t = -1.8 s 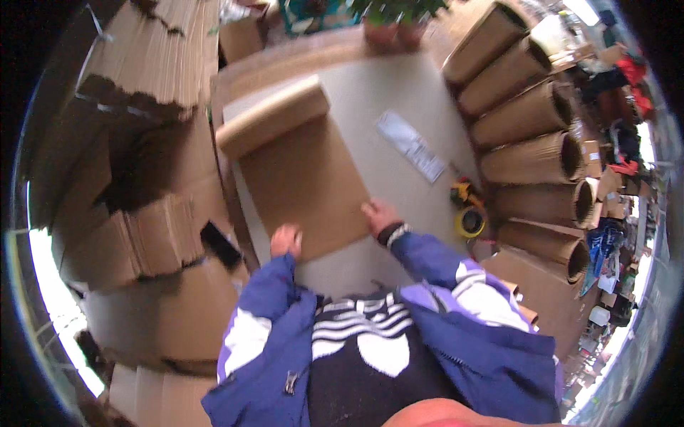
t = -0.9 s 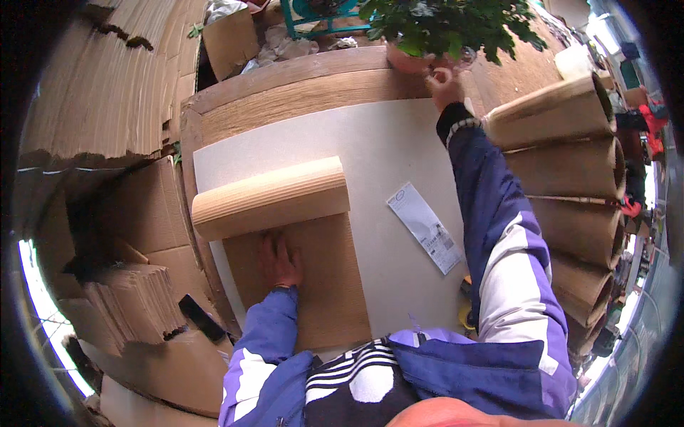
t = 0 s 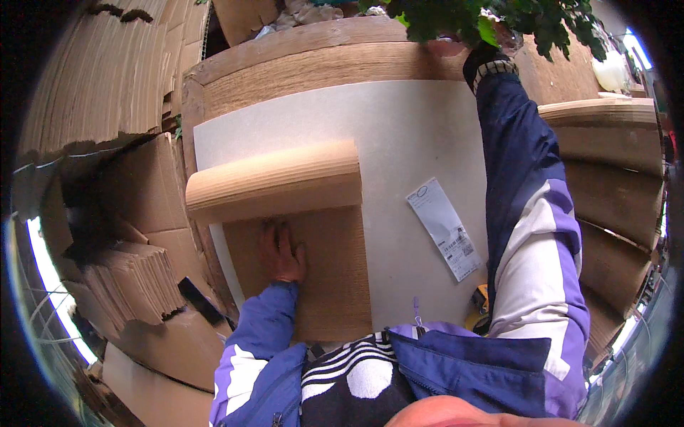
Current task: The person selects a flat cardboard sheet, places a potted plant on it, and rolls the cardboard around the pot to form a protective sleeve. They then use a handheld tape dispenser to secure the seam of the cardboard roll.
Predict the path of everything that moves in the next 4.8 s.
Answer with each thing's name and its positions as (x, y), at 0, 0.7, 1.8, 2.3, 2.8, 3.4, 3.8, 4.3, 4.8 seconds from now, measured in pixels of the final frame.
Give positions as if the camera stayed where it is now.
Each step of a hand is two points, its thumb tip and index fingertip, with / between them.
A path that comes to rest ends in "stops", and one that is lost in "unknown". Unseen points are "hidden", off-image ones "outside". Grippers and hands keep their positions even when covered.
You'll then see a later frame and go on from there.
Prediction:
short corrugated cardboard sheet with curled end: (294, 240) (298, 237) (309, 229) (322, 270) (327, 229) (386, 221) (399, 237) (400, 279) (381, 287)
leafy potted plant: (513, 21) (500, 27) (483, 245) (303, 345) (286, 360) (325, 375) (339, 363) (331, 382) (332, 409)
left hand: (300, 247)/(284, 227) (303, 242)/(288, 222) (310, 221)/(295, 204) (323, 315)/(320, 310) (336, 300)/(341, 296) (380, 314)/(379, 316) (379, 329)/(381, 327) (386, 349)/(391, 341) (386, 344)/(392, 334)
right hand: (435, 26)/(442, 18) (441, 35)/(446, 26) (476, 210)/(474, 187) (384, 281)/(378, 263) (362, 291)/(365, 233) (403, 336)/(407, 296) (415, 340)/(422, 305) (403, 353)/(422, 306) (406, 352)/(416, 313)

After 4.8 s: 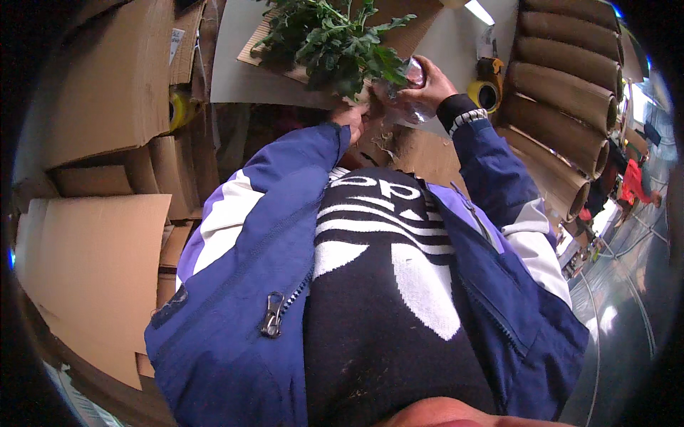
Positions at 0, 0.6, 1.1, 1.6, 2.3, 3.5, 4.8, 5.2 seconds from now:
short corrugated cardboard sheet with curled end: (385, 23) outside outside outside outside outside (57, 117) hidden
leafy potted plant: (353, 56) (350, 54) (348, 49) (391, 54) (464, 48) (527, 77) (527, 77) hidden
left hand: (368, 101)/(374, 95) (383, 100)/(390, 98) (361, 98)/(362, 90) (310, 83)/(309, 75) (266, 41)/(265, 40) (184, 131)/(172, 113) (155, 93)/(160, 84) (154, 114)/(153, 106)
right hand: (401, 92)/(415, 56) (404, 94)/(418, 54) (399, 90)/(416, 51) (413, 102)/(428, 76) (424, 78)/(430, 73) (298, 50)/(284, 36) (135, 49)/(130, 35) (87, 72)/(83, 68)

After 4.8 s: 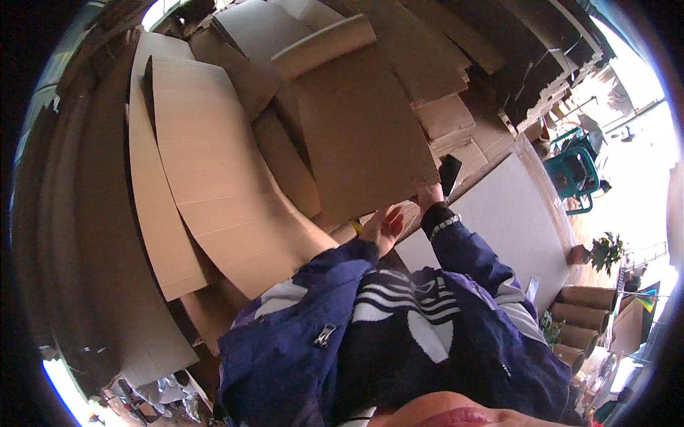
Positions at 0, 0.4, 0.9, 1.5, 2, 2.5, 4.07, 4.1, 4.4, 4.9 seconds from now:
short corrugated cardboard sheet with curled end: (356, 123) (346, 108) (453, 41) (437, 49) (448, 58) (448, 58) (448, 58) (448, 58) (448, 58) (454, 54)
long corrugated cardboard sheet with curled end: (219, 176) (219, 176) (219, 176) (219, 176) (219, 176) (225, 191) (351, 141) (352, 140) (347, 145) (342, 148)
left hand: (384, 208)/(391, 207) (358, 208)/(364, 205) (395, 129)/(400, 130) (325, 265)/(332, 270) (316, 273)/(314, 272) (268, 256)/(264, 255) (322, 213)/(322, 210) (328, 213)/(321, 210) (328, 225)/(321, 222) (324, 231)/(317, 229)
right hand: (408, 175)/(412, 162) (408, 156)/(406, 148) (480, 80)/(475, 78) (464, 90)/(466, 89) (470, 124)/(473, 122) (331, 258)/(314, 234) (396, 222)/(393, 222) (396, 225)/(394, 226) (448, 145)/(444, 145) (444, 82)/(446, 81)

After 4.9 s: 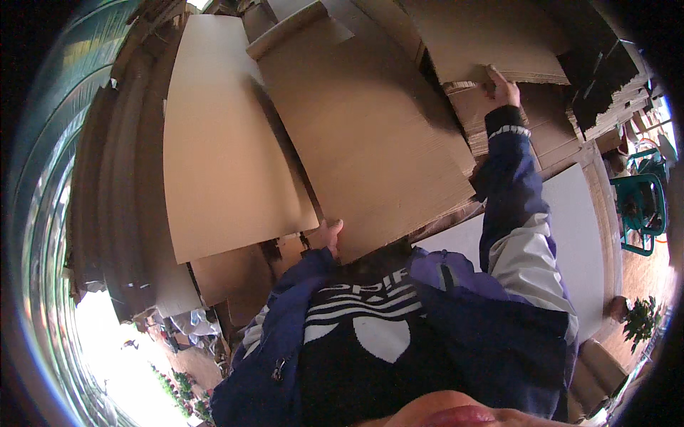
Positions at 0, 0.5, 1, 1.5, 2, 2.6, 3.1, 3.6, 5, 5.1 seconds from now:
short corrugated cardboard sheet with curled end: (486, 32) (374, 141) (351, 160) (362, 84) (441, 14) (458, 14) (455, 14) (362, 39) stops
long corrugated cardboard sheet with curled end: (358, 139) (331, 169) (373, 179) (371, 183) (361, 133) (362, 129) (358, 135) (339, 133) (407, 71) (407, 71)
large flat cardboard sheet: (224, 149) (224, 149) (224, 149) (224, 149) (224, 149) (224, 149) (224, 149) (224, 149) (224, 138) (225, 135)
left hand: (339, 217)/(337, 212) (339, 216)/(342, 213) (336, 218)/(340, 217) (338, 215)/(344, 214) (339, 218)/(345, 218) (337, 228)/(342, 230) (342, 230)/(347, 226) (348, 218)/(347, 209) (271, 193)/(245, 183) (269, 194)/(241, 184)
right hand: (484, 67)/(489, 65) (399, 216)/(400, 206) (389, 229)/(386, 220) (459, 104)/(459, 93) (513, 57)/(516, 54) (508, 54)/(521, 51) (503, 40)/(511, 35) (412, 242)/(395, 219) (481, 181)/(483, 168) (478, 180)/(482, 168)

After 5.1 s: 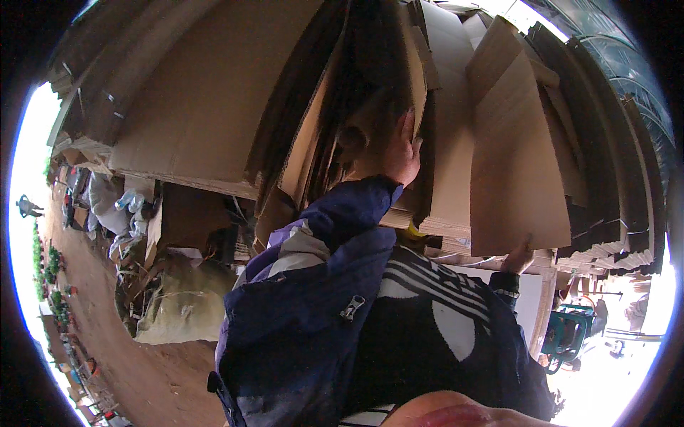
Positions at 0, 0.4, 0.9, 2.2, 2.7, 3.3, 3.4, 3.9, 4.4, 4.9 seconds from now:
long corrugated cardboard sheet with curled end: (516, 149) (513, 163) (510, 175) (450, 156) (442, 159) (459, 152) (456, 150) (455, 153) (471, 142) (442, 144)
large flat cardboard sheet: (413, 69) (415, 84) (363, 106) (360, 74) stops
left hand: (420, 140)/(411, 112) (420, 145)/(413, 120) (379, 149)/(367, 137) (395, 171)/(390, 166) (395, 195)/(390, 186) (387, 195)/(382, 182) (378, 197)/(374, 186) (382, 189)/(377, 176) (395, 214)/(391, 209) (389, 208)/(386, 207)
right hand: (525, 233)/(524, 229) (520, 235)/(521, 227) (511, 237)/(514, 229) (459, 251)/(462, 238) (529, 196)/(525, 197) (485, 214)/(480, 209) (479, 223)/(479, 212) (470, 236)/(469, 233) (479, 216)/(481, 211) (463, 222)/(462, 218)

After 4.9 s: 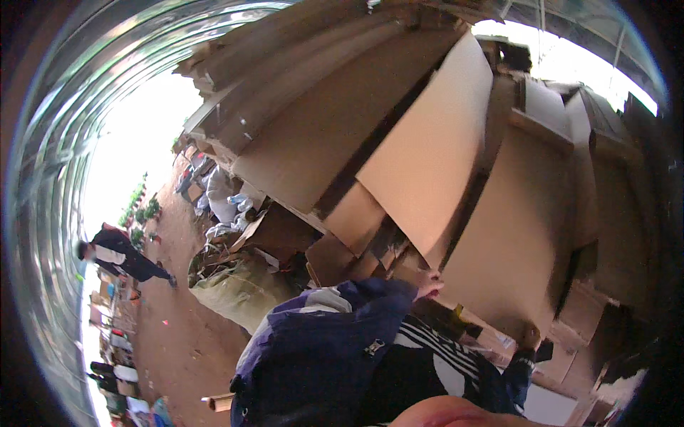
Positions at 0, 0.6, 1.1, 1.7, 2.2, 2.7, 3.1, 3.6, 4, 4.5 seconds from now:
long corrugated cardboard sheet with curled end: (513, 230) (463, 238) (400, 217) stops
left hand: (444, 284)/(442, 283) (400, 297)/(399, 299) (334, 306)/(337, 302) (317, 313)/(317, 309) (273, 234)/(274, 231) (199, 136)/(194, 134) (200, 118)/(198, 114) (206, 116)/(206, 114) (205, 122)/(204, 120) (206, 121)/(206, 121)
right hand: (527, 324)/(529, 319) (551, 323)/(546, 317) (526, 317)/(520, 315) (448, 261)/(451, 252) (389, 231)/(392, 221) (334, 238)/(338, 231) (338, 250)/(340, 242) (335, 251)/(337, 240) (338, 252)/(343, 243) (342, 249)/(345, 239)

